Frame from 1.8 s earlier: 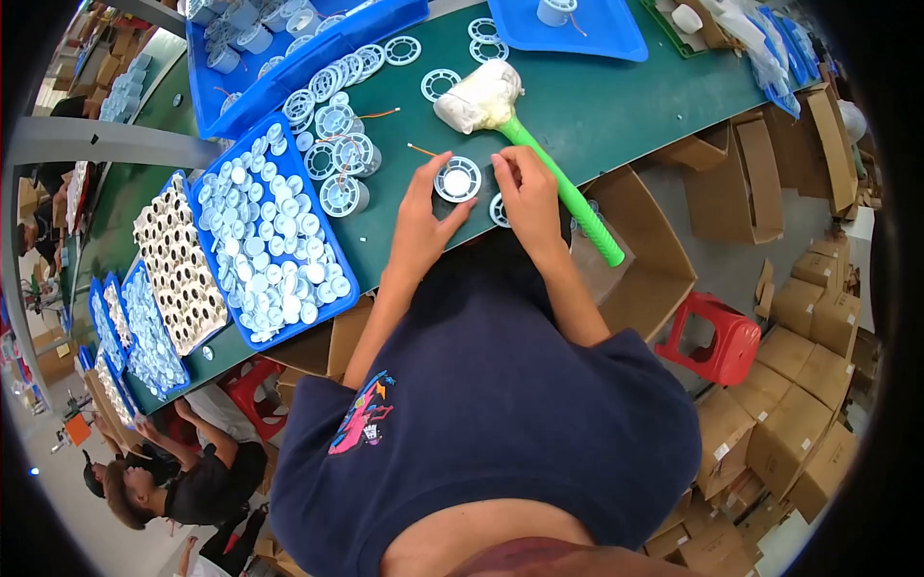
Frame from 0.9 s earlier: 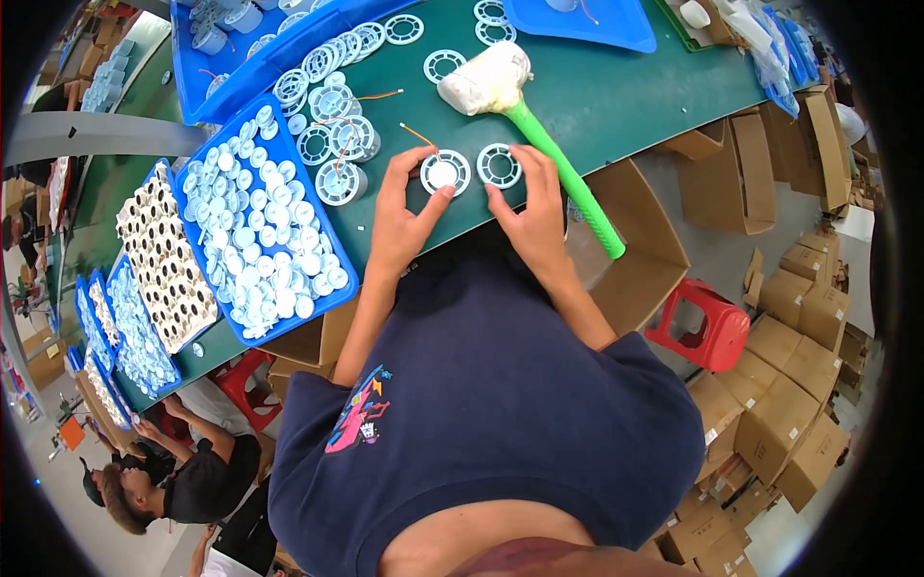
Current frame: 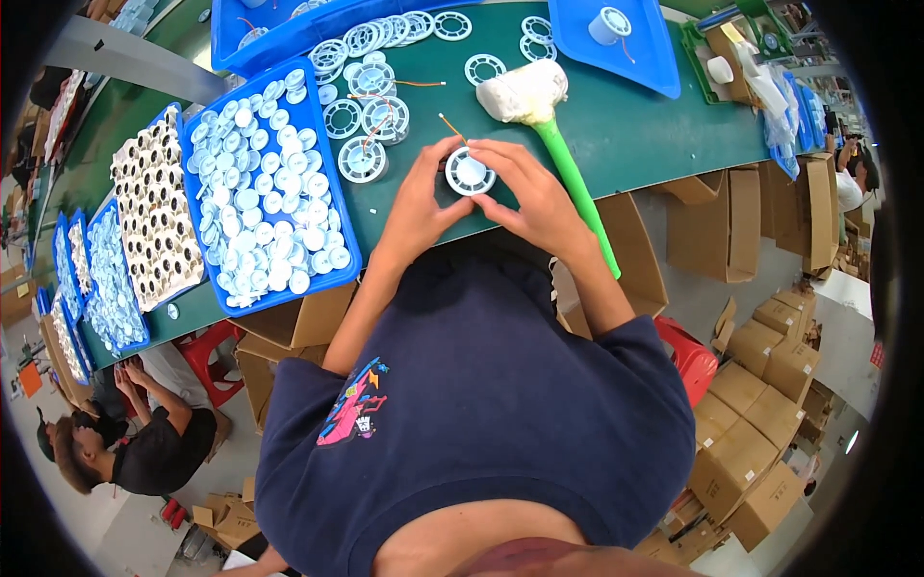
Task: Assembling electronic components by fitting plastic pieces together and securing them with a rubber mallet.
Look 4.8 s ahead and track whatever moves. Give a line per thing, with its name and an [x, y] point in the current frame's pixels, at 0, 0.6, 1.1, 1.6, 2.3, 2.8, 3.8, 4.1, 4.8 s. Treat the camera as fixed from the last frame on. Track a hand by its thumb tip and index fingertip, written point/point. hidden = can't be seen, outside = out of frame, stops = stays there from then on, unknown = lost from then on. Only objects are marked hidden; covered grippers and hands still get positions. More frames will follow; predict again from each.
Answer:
mallet with green handle and white wrapped head: [549, 133] [549, 133] [549, 133] [591, 147] [563, 169] [588, 159] [582, 131] [541, 130] [547, 119]
left hand: [473, 201]/[459, 139] [470, 203]/[459, 140] [472, 193]/[461, 147] [472, 192]/[462, 146] [473, 193]/[453, 132] [474, 192]/[445, 131] [473, 188]/[439, 123] [468, 182]/[428, 120] [390, 179]/[364, 139]
right hand: [483, 200]/[474, 153] [483, 200]/[475, 153] [522, 165]/[544, 126] [595, 157]/[578, 143] [566, 191]/[570, 169] [575, 179]/[580, 163] [561, 156]/[565, 130] [534, 146]/[538, 114] [458, 187]/[462, 146]

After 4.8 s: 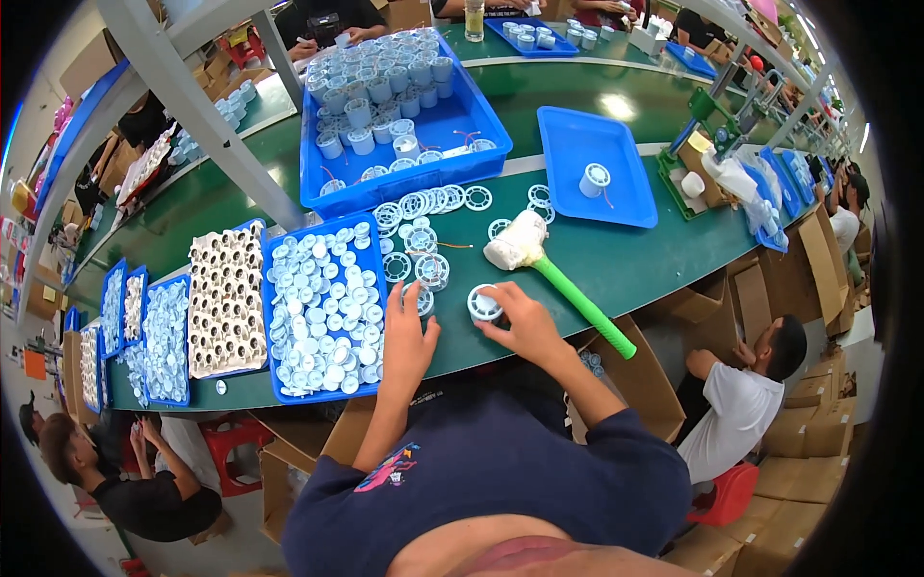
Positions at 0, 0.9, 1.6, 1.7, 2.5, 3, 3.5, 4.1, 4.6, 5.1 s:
light blue cylindrical housing with wire: [485, 304] [595, 176] stops
light blue cylindrical housing with wire: [420, 301] [472, 326] [486, 334] [485, 336] [471, 332] [474, 333] [475, 333] [476, 334] [477, 338] [466, 329]
light blue slotted plastic ring: [485, 303] [598, 172] stops
left hand: [429, 317]/[412, 284] [485, 347]/[480, 309] [497, 349]/[489, 307] [497, 352]/[487, 309] [488, 346]/[471, 310] [488, 351]/[474, 311] [486, 349]/[474, 312] [488, 352]/[475, 311] [490, 354]/[477, 316] [484, 342]/[461, 310]
right hand: [481, 325]/[484, 292] [592, 208]/[600, 187] [400, 253]/[397, 240] [398, 251]/[398, 234] [384, 238]/[383, 226] [400, 247]/[390, 237] [395, 241]/[388, 228] [388, 234]/[390, 229] [384, 248]/[379, 232] [446, 260]/[449, 255]

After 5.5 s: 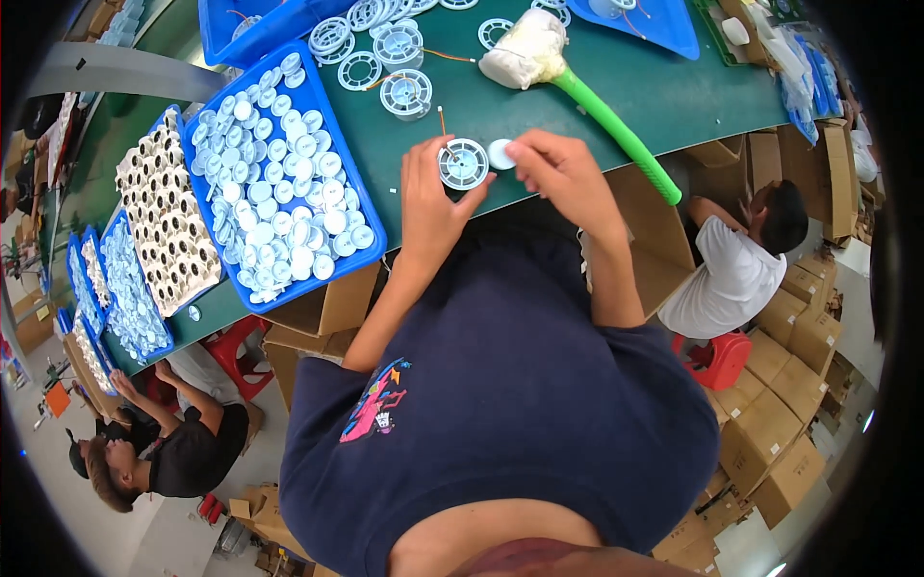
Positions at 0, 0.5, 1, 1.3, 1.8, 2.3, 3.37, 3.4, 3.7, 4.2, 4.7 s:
mallet with green handle and white wrapped head: [567, 81] [567, 81] [567, 81] [567, 81] [567, 81] [567, 81] [567, 81] [567, 81] [567, 81] [564, 79] [537, 144]
light blue slotted plastic ring: [497, 33] [497, 33] [480, 16] [470, 7] outside [529, 134] [458, 164] stops
small white plastic disc: [502, 153] [462, 161] [463, 157] [465, 153] [464, 158] [462, 162] stops
right hand: [509, 149]/[509, 165] [455, 155]/[491, 161] [465, 35]/[489, 23] [480, 32]/[476, 12] [459, 12]/outside [520, 153]/[527, 118] [455, 192]/[456, 142] [455, 193]/[455, 143] [456, 193]/[456, 143] [554, 97]/[577, 79] [531, 162]/[543, 144]

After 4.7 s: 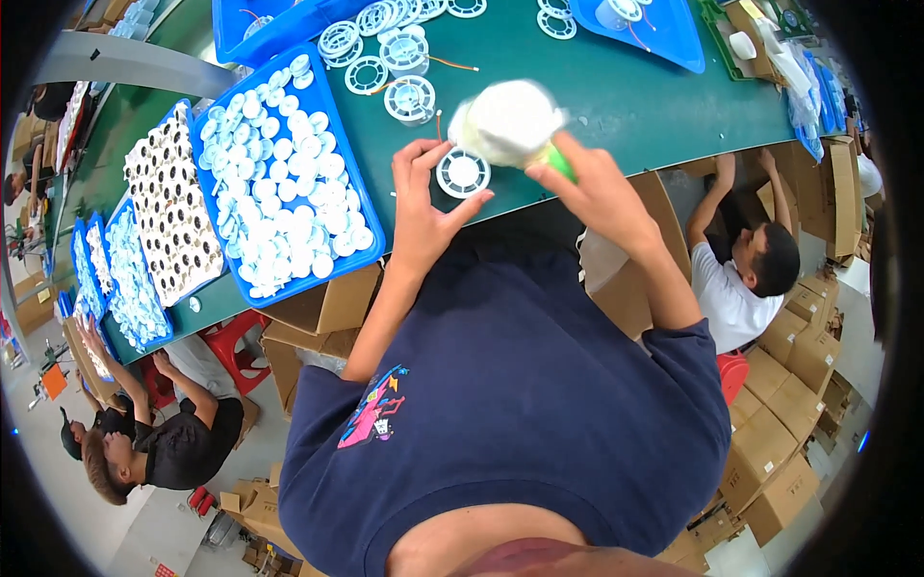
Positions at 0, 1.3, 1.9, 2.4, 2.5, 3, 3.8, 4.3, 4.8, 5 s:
mallet with green handle and white wrapped head: [540, 153] [577, 141] [572, 125] [535, 143] [548, 123] [523, 121] [537, 82] stops
light blue cylindrical housing with wire: [463, 173] [456, 155] [456, 159] [456, 162] [458, 159] [462, 158] [466, 148] [633, 34] [637, 21] [643, 25]
light blue slotted plastic ring: [463, 172] [456, 154] [456, 158] [456, 162] [457, 158] [461, 157] [468, 148] [637, 31] [643, 17] [650, 22]
small white plastic disc: [463, 172] [456, 155] [456, 158] [456, 161] [457, 160] [461, 158] [468, 148] [574, 63] [643, 17] [650, 22]
left hand: [485, 196]/[447, 144] [447, 174]/[418, 129] [466, 178]/[421, 130] [469, 180]/[421, 128] [468, 181]/[421, 127] [469, 181]/[416, 126] [450, 172]/[422, 129] [458, 176]/[451, 152] [459, 167]/[419, 127] [448, 136]/[381, 102]
right hand: [533, 171]/[546, 154] [564, 160]/[566, 131] [564, 150]/[566, 113] [542, 152]/[540, 114] [546, 146]/[545, 105] [522, 149]/[519, 108] [488, 141]/[497, 110] [609, 46]/[637, 19] [633, 38]/[654, 18] [640, 42]/[664, 25]

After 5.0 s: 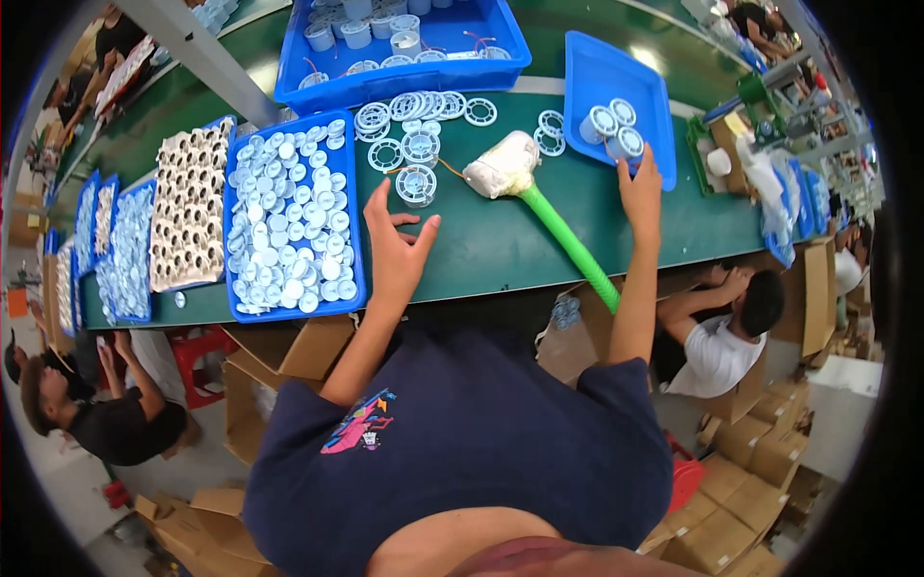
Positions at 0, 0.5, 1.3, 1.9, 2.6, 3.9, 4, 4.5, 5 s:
light blue cylindrical housing with wire: [416, 185] [437, 219] [442, 235] [442, 243] [442, 262] [445, 259] [445, 259] [428, 244] [431, 246]
light blue slotted plastic ring: [553, 123] [553, 123] [553, 123] [553, 123] [553, 123] [549, 119] [547, 123] [526, 170] [477, 236]
small white plastic disc: hidden hidden [432, 126] [454, 153] [485, 194] [444, 259] [444, 259] [430, 245] [432, 247]
left hand: [437, 223]/[390, 181] [452, 238]/[402, 187] [449, 242]/[426, 214] [453, 258]/[448, 235] [465, 275]/[461, 241] [459, 279]/[445, 239] [459, 279]/[445, 239] [447, 260]/[423, 225] [448, 262]/[426, 227]
right hand: [619, 160]/[645, 144] [516, 156]/[510, 139] [433, 134]/[426, 114] [432, 121]/[435, 108] [492, 194]/[484, 182] [544, 137]/[545, 119] [540, 139]/[541, 121] [517, 178]/[518, 150] [500, 249]/[494, 231]

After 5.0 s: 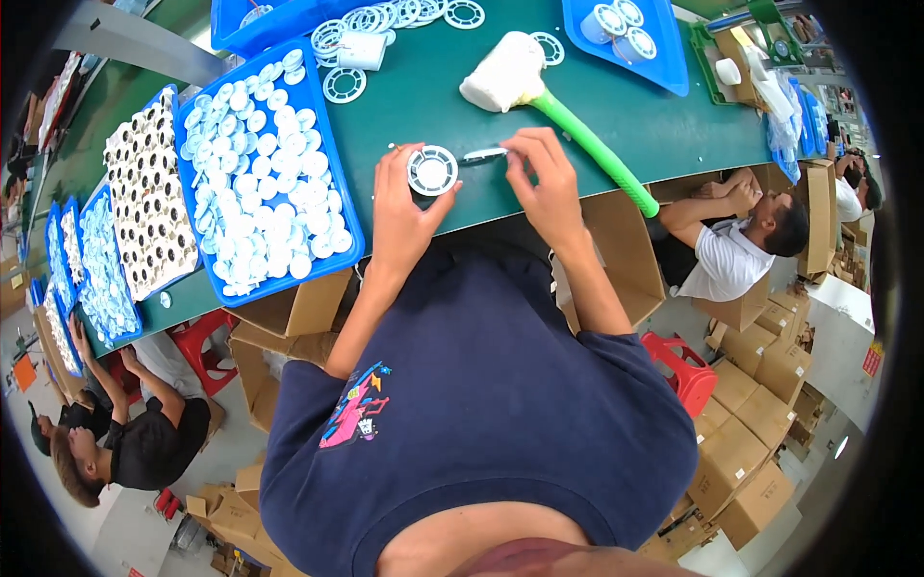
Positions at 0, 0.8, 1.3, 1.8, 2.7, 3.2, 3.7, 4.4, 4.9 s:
mallet with green handle and white wrapped head: [547, 104] [547, 104] [547, 104] [547, 104] [547, 104] [547, 104] [547, 104] [551, 104] [565, 141]
light blue slotted plastic ring: [484, 153] [439, 245] [441, 237] [442, 232] [487, 147] [431, 163] [431, 160] [434, 160] [439, 156]
left hand: [453, 186]/[422, 149] [457, 188]/[426, 148] [456, 188]/[425, 149] [452, 175]/[412, 143] [452, 177]/[412, 140] [449, 179]/[415, 143] [456, 179]/[416, 143] [463, 180]/[412, 144] [453, 185]/[400, 129]
right hand: [511, 164]/[504, 146] [497, 229]/[495, 219] [443, 225]/[448, 194] [441, 236]/[435, 221] [487, 173]/[492, 136] [421, 190]/[442, 141] [422, 184]/[439, 140] [547, 114]/[567, 111] [551, 158]/[556, 160]

